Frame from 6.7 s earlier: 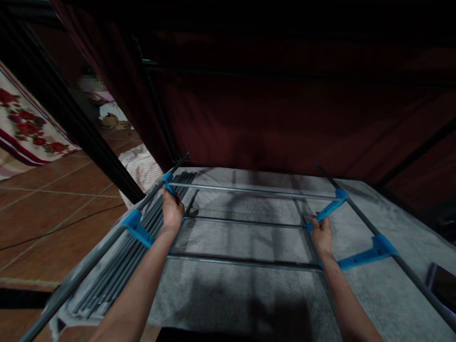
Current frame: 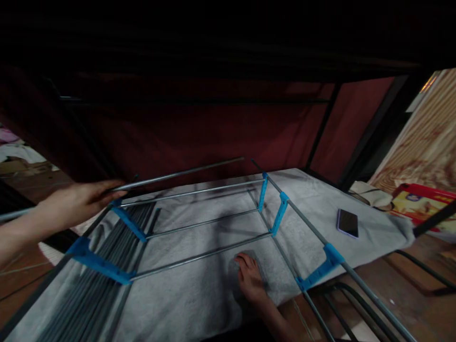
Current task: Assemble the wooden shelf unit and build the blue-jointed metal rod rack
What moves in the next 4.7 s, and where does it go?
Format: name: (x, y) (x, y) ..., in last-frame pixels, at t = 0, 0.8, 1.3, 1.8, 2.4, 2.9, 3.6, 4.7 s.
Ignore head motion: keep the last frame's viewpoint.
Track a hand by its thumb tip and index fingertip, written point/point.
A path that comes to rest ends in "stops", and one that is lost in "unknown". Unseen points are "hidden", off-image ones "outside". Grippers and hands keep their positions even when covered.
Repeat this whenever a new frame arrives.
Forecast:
gray metal rod: hidden (175, 236) (186, 247) (189, 250) (192, 254) (194, 254) (198, 240) (190, 223)
right hand: (244, 273)/(234, 261) (251, 265)/(244, 255) (257, 254)/(251, 247) (240, 249)/(233, 246) (239, 254)/(233, 252) unknown

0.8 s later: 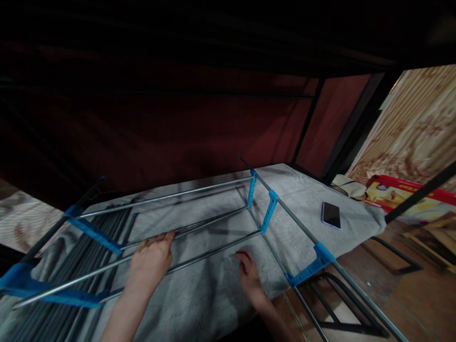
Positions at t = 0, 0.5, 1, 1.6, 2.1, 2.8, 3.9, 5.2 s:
gray metal rod: (153, 247) (168, 256) (172, 259) (176, 263) (178, 263) (181, 247) (173, 229) (184, 226)
left hand: (163, 245)/(173, 238) (179, 252)/(180, 248) (176, 258)/(179, 254) (177, 265)/(181, 260) (179, 265)/(185, 259) (181, 250)/(183, 245) (182, 228)/(181, 226) (183, 225)/(183, 226)
right hand: (241, 267)/(233, 257) (247, 254)/(240, 248) (229, 251)/(222, 248) (228, 256)/(221, 255) unknown

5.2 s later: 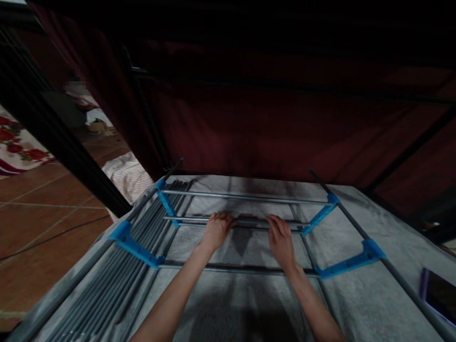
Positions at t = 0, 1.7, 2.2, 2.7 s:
right hand: (272, 232)/(265, 219) (215, 226)/(210, 220) (205, 222)/(205, 222) (197, 223)/(195, 222)

